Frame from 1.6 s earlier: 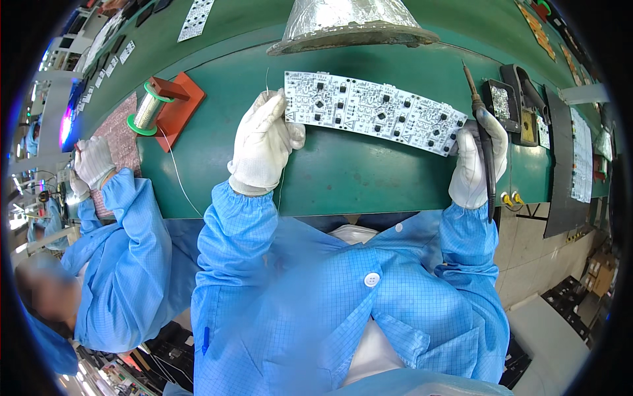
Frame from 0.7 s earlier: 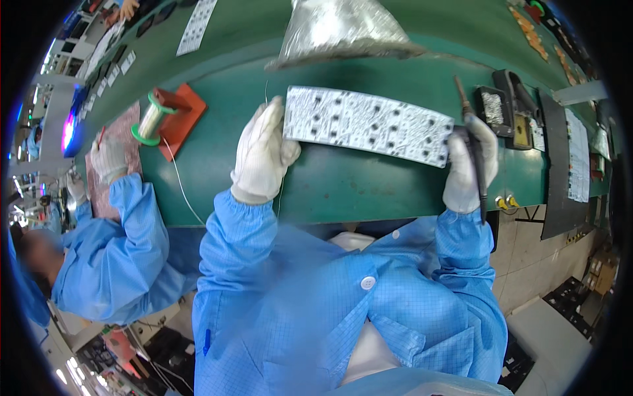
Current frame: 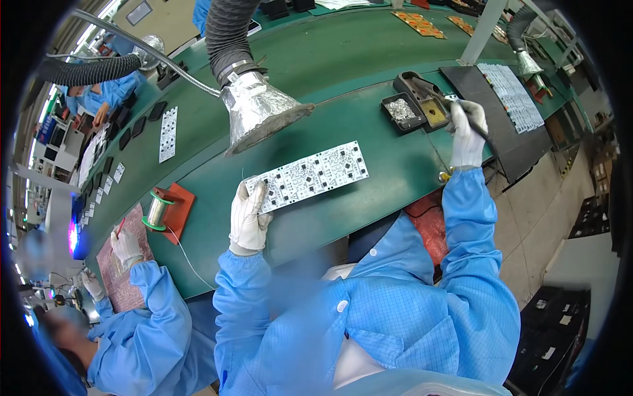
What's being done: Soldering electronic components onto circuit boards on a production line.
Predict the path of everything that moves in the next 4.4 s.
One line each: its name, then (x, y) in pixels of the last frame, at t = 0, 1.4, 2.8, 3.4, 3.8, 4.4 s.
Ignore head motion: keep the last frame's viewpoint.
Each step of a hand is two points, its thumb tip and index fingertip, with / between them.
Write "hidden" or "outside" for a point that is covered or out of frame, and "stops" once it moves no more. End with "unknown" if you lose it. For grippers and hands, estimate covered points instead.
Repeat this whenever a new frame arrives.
white and orange circuit board panel: (307, 176) (191, 216) (204, 213) (198, 212) (208, 160) (183, 146)
black soldering iron: (467, 119) (429, 87) stops
thin solder wire: (243, 178) hidden hidden hidden (243, 246) (245, 192)
left hand: (262, 187)/(264, 182) (154, 274)/(151, 265) (167, 281)/(147, 278) (175, 267)/(145, 270) (177, 194)/(185, 191) (190, 151)/(193, 150)
right hand: (454, 106)/(454, 104) (363, 159)/(356, 159) (357, 168)/(353, 165) (357, 170)/(352, 166) (355, 172)/(352, 168) (351, 180)/(349, 173)

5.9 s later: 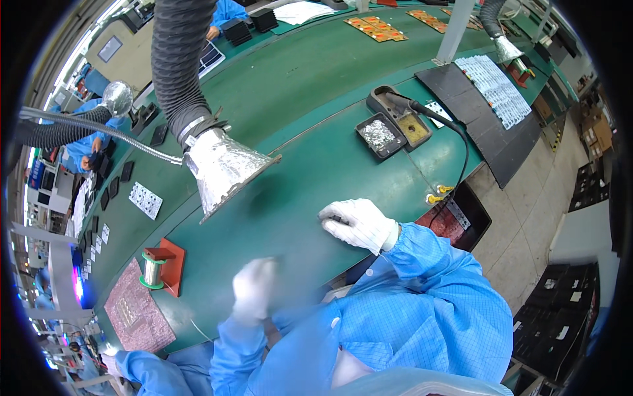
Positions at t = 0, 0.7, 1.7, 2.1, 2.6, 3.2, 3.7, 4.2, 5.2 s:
white and orange circuit board panel: (370, 30) (370, 30) (376, 32) (379, 34) (333, 196) (296, 213) (295, 214) (286, 217) (284, 220)
black soldering iron: (423, 109) (423, 109) (423, 109) (423, 109) (423, 109) (433, 112) (438, 167) (379, 170) (379, 166)
thin solder wire: hidden (318, 208) (312, 190) (328, 218) (347, 255) (313, 227) (318, 227) (298, 227) (292, 229)
left hand: (268, 262)/(269, 261) (314, 217)/(311, 211) (309, 205)/(301, 195) (321, 212)/(320, 201) (337, 258)/(336, 249) (308, 233)/(303, 232) (312, 234)/(303, 233) (295, 234)/(284, 223) (285, 236)/(281, 231)
right hand: (328, 226)/(326, 218) (373, 9)/(379, 9) (343, 22)/(343, 20) outside (363, 160)/(355, 148) (430, 111)/(432, 107) (424, 155)/(428, 150) (363, 166)/(365, 158) (367, 167)/(366, 156)

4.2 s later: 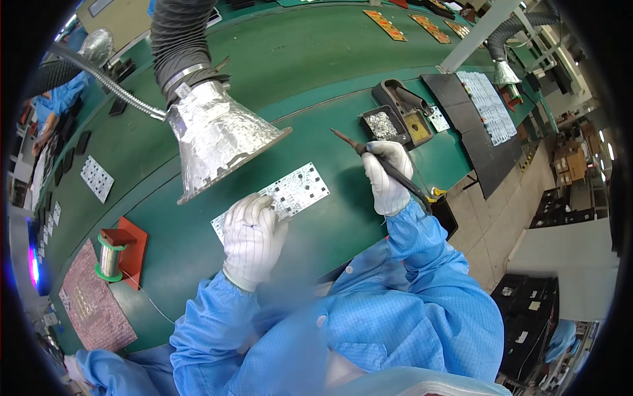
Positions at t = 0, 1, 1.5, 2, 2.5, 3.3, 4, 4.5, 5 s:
white and orange circuit board panel: (272, 202) (272, 205) (272, 206) (271, 207) (270, 209) (283, 209) (293, 208) (301, 208) (301, 208)
black soldering iron: (381, 162) (387, 156) (389, 158) (379, 208) (383, 180) (388, 179) (388, 177) (342, 164) (334, 170)
thin solder wire: (287, 214) (282, 217) (286, 218) (291, 222) (262, 227) (268, 226) (254, 216) (258, 216) (260, 216)
left hand: (282, 222)/(273, 209) (274, 224)/(269, 218) (277, 225)/(274, 222) (278, 230)/(278, 227) (252, 235)/(244, 232) (260, 231)/(253, 230) (245, 222)/(238, 222) (252, 228)/(245, 229) (256, 227)/(247, 228)
right hand: (367, 156)/(370, 148) (374, 158)/(374, 146) (378, 159)/(378, 148) (370, 207)/(368, 199) (365, 185)/(368, 175) (372, 183)/(373, 174) (370, 181)/(371, 173) (313, 182)/(314, 175) (307, 190)/(309, 186)

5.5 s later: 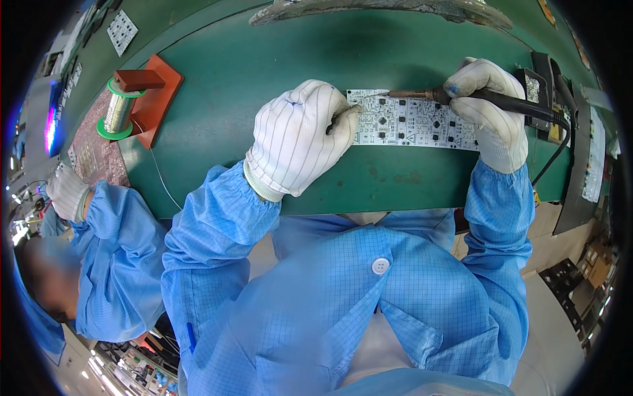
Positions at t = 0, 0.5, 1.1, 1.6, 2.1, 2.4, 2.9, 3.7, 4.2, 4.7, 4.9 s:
white and orange circuit board panel: (421, 119) (421, 119) (421, 119) (422, 120) (417, 106) (417, 106) (417, 106) (417, 106) (416, 106) (405, 94) (405, 95)
black soldering iron: (467, 96) (475, 87) (547, 162) (509, 138) (501, 133) (429, 146) (418, 142) (496, 138) (525, 139) stops
thin solder wire: (362, 101) (352, 87) (350, 78) (326, 66) (333, 62) (342, 86) (340, 86) (337, 77) (321, 59) (276, 43) (275, 42)
left hand: (343, 111)/(337, 106) (336, 101)/(325, 99) (337, 91)/(326, 89) (337, 103)/(323, 108) (321, 86)/(318, 82) (325, 92)/(310, 92) (326, 90)/(312, 91) (321, 83)/(304, 89) (336, 101)/(314, 87) (300, 74)/(294, 76) (295, 71)/(292, 75)
right hand: (456, 106)/(456, 103) (466, 92)/(463, 88) (547, 157)/(553, 155) (496, 121)/(502, 111) (488, 124)/(506, 115) (418, 145)/(426, 137) (408, 142)/(417, 133) (484, 139)/(494, 124) (518, 133)/(527, 115) (500, 122)/(514, 110) (501, 125)/(516, 111)

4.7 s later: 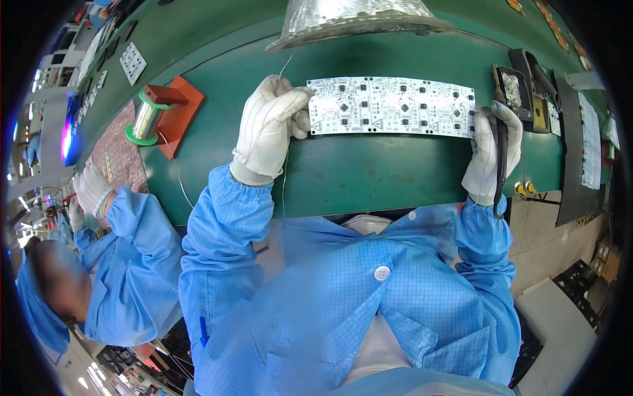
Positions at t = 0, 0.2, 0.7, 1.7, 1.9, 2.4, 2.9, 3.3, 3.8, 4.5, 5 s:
white and orange circuit board panel: (394, 105) (394, 105) (394, 104) (406, 99) (406, 99) (405, 100) (407, 100) (402, 108) (401, 109) (395, 102) (401, 98)
black soldering iron: (500, 129) (502, 130) (503, 128) (506, 122) stops
thin solder wire: (285, 67) (284, 66) (284, 67) (294, 63) (298, 62) (299, 63) (295, 63) (293, 64) (291, 63) (287, 63) (292, 65)
left hand: (305, 91)/(300, 95) (300, 90)/(299, 94) (297, 92)/(298, 95) (296, 96)/(294, 87) (296, 104)/(297, 90) (298, 102)/(301, 84) (305, 102)/(296, 89) (310, 110)/(301, 92) (312, 109)/(301, 91) (297, 87)/(293, 82) (295, 82)/(304, 81)
right hand: (480, 117)/(492, 105) (482, 120)/(494, 105) (482, 119)/(497, 103) (493, 125)/(505, 102) (493, 124)/(501, 100) (495, 123)/(502, 100) (495, 121)/(506, 105) (493, 123)/(506, 103) (494, 124)/(506, 105) (481, 127)/(503, 108) (485, 126)/(501, 107)

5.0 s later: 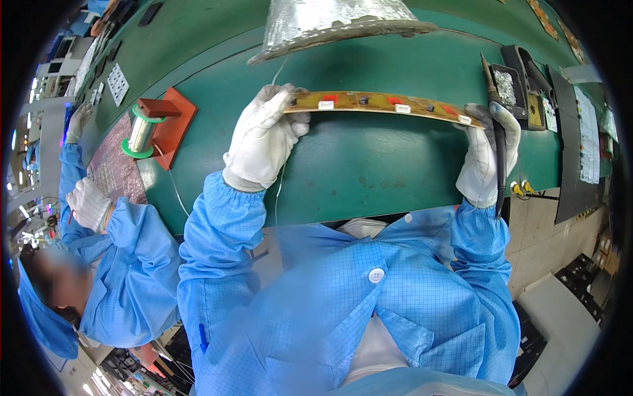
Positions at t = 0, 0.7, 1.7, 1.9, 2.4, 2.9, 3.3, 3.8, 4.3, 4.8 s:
white and orange circuit board panel: (387, 103) (382, 108) (363, 107) (353, 122) (192, 121) (212, 12) stops
black soldering iron: (497, 119) (490, 121) (464, 123) (469, 123) (458, 125) (457, 127) (464, 128) (493, 2) outside outside
thin solder wire: (277, 75) (275, 76) (264, 75) (253, 83) (104, 156) (187, 38) (254, 84) (417, 105) (414, 101) (413, 97)
left hand: (280, 92)/(290, 90) (285, 89)/(298, 96) (286, 82)/(286, 95) (281, 111)/(271, 117) (146, 162)/(131, 154) (223, 39)/(212, 35) (247, 95)/(263, 108) (403, 115)/(397, 106) (402, 112)/(391, 109) (404, 109)/(393, 104)
right hand: (475, 126)/(492, 106) (471, 123)/(485, 105) (445, 116)/(449, 103) (452, 109)/(456, 96) (445, 115)/(448, 103) (446, 115)/(449, 105) (451, 116)/(455, 105) outside outside unknown

